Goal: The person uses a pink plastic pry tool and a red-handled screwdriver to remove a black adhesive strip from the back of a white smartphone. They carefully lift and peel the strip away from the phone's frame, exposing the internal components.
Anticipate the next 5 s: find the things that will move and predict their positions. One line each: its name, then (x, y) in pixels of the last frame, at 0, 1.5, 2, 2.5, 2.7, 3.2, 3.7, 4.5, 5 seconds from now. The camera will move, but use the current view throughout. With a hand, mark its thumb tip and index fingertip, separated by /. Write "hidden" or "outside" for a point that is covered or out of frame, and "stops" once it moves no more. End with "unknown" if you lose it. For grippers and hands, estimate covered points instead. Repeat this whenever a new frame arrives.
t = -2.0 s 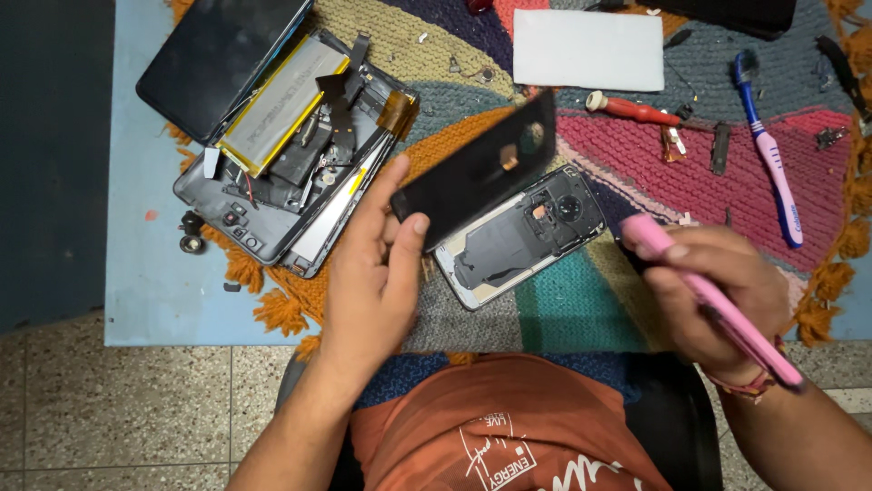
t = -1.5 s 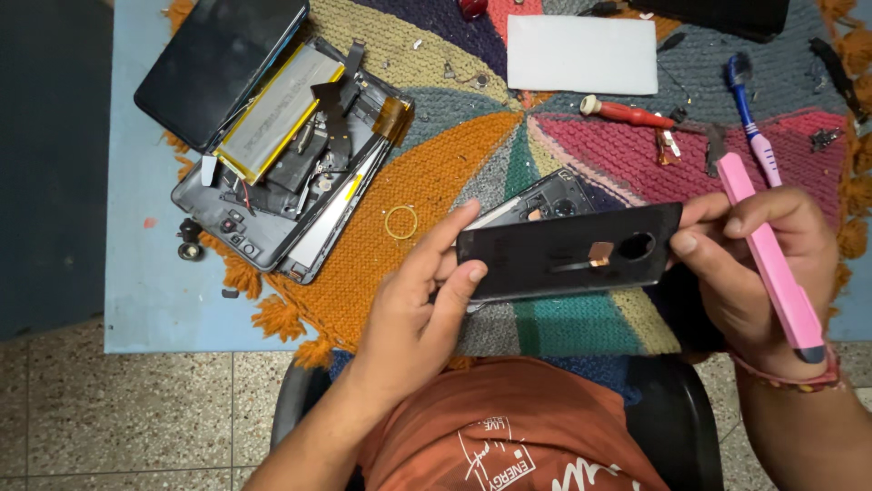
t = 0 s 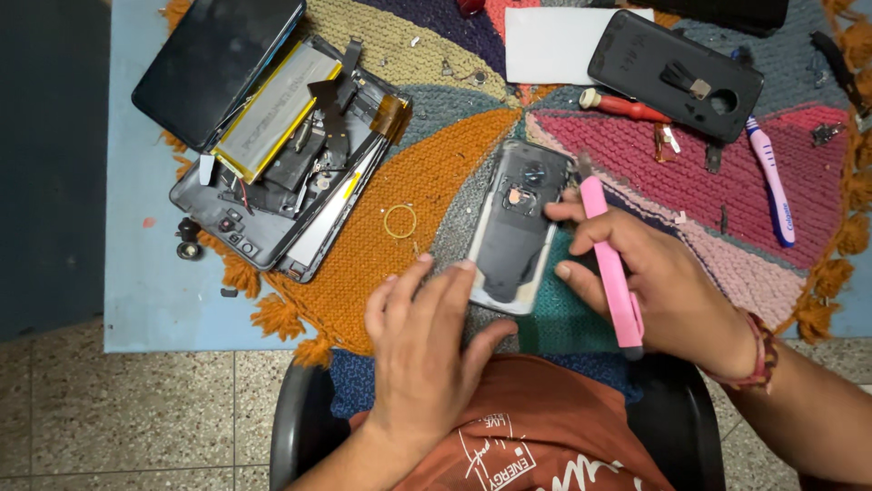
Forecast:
pink utility knife (pry tool): (610, 259) (651, 335) (625, 338) (587, 341) (582, 343) (616, 326) (702, 319) (566, 239) (572, 246)
dark grey phone midframe plate: (519, 222) (498, 240) stops
white smartphone body: (516, 235) (503, 243) (504, 240) (504, 240) (504, 240) (505, 240) (507, 241) (493, 245) (492, 247)
left hand: (507, 329)/(467, 269) (490, 292)/(457, 201) (491, 291)/(459, 200) (493, 286)/(457, 194) (503, 287)/(454, 191) (498, 275)/(449, 189) (506, 277)/(443, 188) (487, 293)/(432, 186) (475, 294)/(419, 176)
right hand: (561, 279)/(578, 249) (600, 330)/(581, 294) (579, 328)/(567, 290) (542, 340)/(539, 299) (536, 341)/(535, 304) (562, 318)/(561, 284) (663, 320)/(618, 293) (532, 283)/(538, 240) (537, 287)/(553, 250)

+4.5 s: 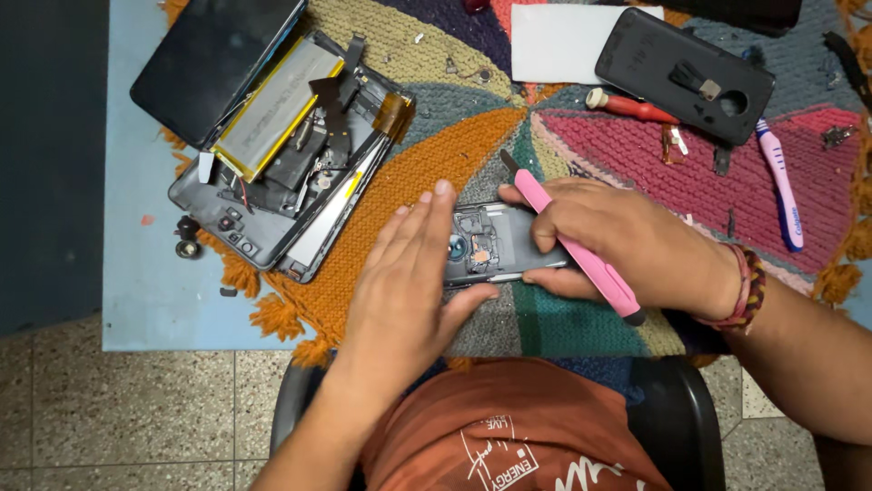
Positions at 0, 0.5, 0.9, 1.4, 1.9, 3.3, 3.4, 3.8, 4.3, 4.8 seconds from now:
pink utility knife (pry tool): (575, 243) (579, 249) (587, 231) (599, 244) (610, 160) (676, 164) (678, 153) (636, 124) (610, 142) (610, 142)
dark grey phone midframe plate: (504, 241) (505, 242) (505, 241) (512, 239) (512, 146) (505, 127) stops
white smartphone body: (501, 248) (500, 250) (497, 259) (464, 278) (509, 243) (508, 240) (508, 240) (508, 240) (503, 241) (499, 245)
left hand: (494, 296)/(440, 187) (482, 297)/(428, 178) (481, 296)/(428, 177) (480, 299)/(425, 180) (481, 297)/(430, 178) (498, 298)/(483, 228) stops
right hand: (540, 287)/(547, 243) (545, 291)/(562, 253) (545, 285)/(574, 247) (558, 291)/(588, 259) (545, 202)/(588, 166) (691, 203)/(703, 189) (692, 168)/(709, 141) (637, 134)/(631, 96) (618, 148)/(617, 119) (642, 118)/(638, 88)

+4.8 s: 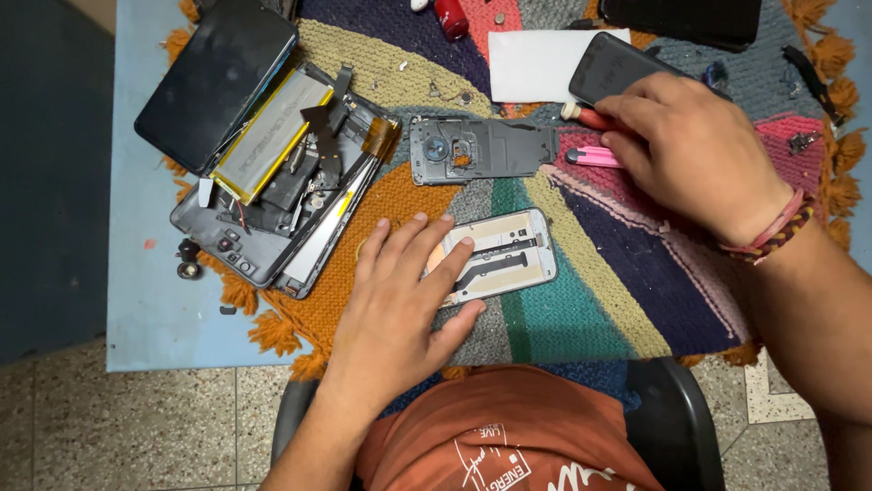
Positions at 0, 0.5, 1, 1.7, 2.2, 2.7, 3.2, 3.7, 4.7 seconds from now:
red-handled screwdriver: (594, 119) (639, 89) (606, 189) (584, 189) (551, 208) (549, 205) (548, 206) (538, 207) (550, 197)
right hand: (611, 138)/(605, 111) (647, 117)/(646, 57) (609, 207)/(621, 168) (590, 199)/(615, 162) (575, 212)/(596, 185) (574, 214)/(608, 199) (584, 204)/(606, 180) (569, 214)/(560, 181) (577, 223)/(560, 179)

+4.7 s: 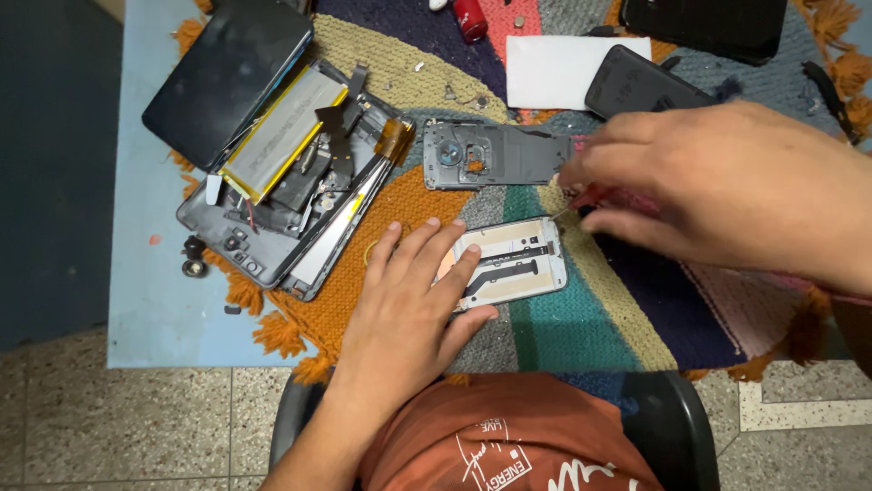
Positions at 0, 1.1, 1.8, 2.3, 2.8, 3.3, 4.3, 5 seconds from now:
red-handled screwdriver: (589, 198) (598, 199) (591, 201) (587, 203) (577, 205) (614, 252) (612, 257) (588, 261)
right hand: (592, 227)/(575, 182) (601, 238)/(588, 194) (602, 230)/(572, 170) (596, 230)/(566, 176) (611, 229)/(584, 196) (629, 281)/(606, 241) (604, 286)/(607, 250) (593, 276)/(613, 243)

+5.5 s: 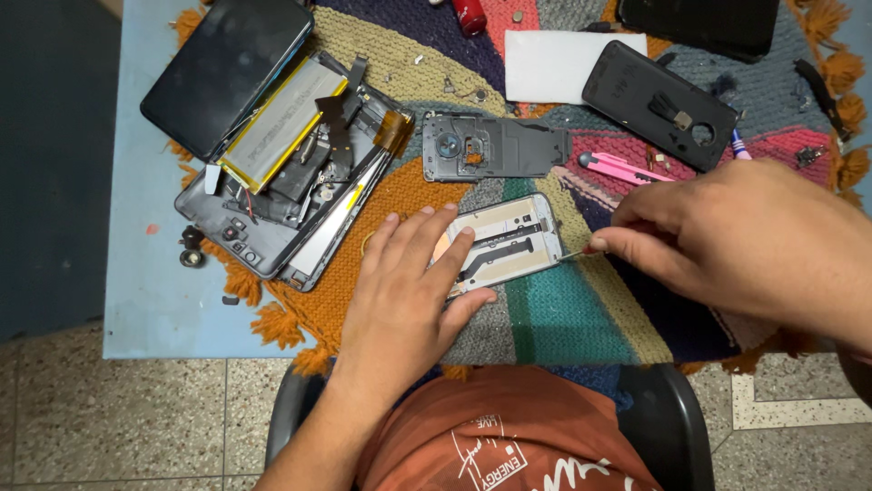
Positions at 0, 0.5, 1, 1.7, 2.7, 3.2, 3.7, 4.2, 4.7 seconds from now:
right hand: (597, 257)/(625, 230) (604, 285)/(607, 252) (605, 287)/(595, 253) (596, 288)/(614, 261) (612, 278)/(587, 252) (623, 283)/(625, 252) (627, 281)/(652, 258) (624, 284)/(591, 250) (619, 286)/(590, 227)

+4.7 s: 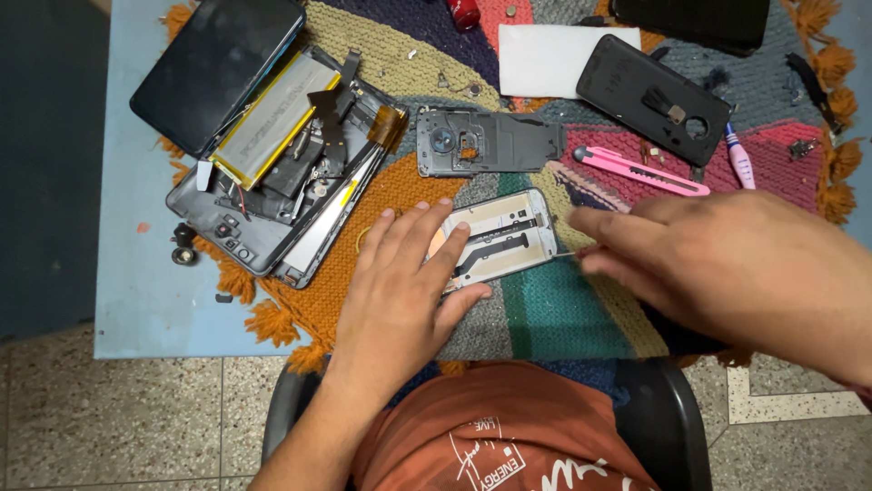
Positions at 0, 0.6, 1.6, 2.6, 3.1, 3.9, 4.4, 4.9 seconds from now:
red-handled screwdriver: (586, 251) (586, 254) (574, 259) (576, 257) (580, 258) (655, 237) (675, 239) (644, 228)
right hand: (610, 281)/(582, 223) (616, 282)/(588, 236) (613, 291)/(585, 249) (635, 293)/(593, 252) (642, 295)/(591, 259) (667, 266)/(653, 234) (696, 264)/(700, 238) (647, 253)/(653, 224)

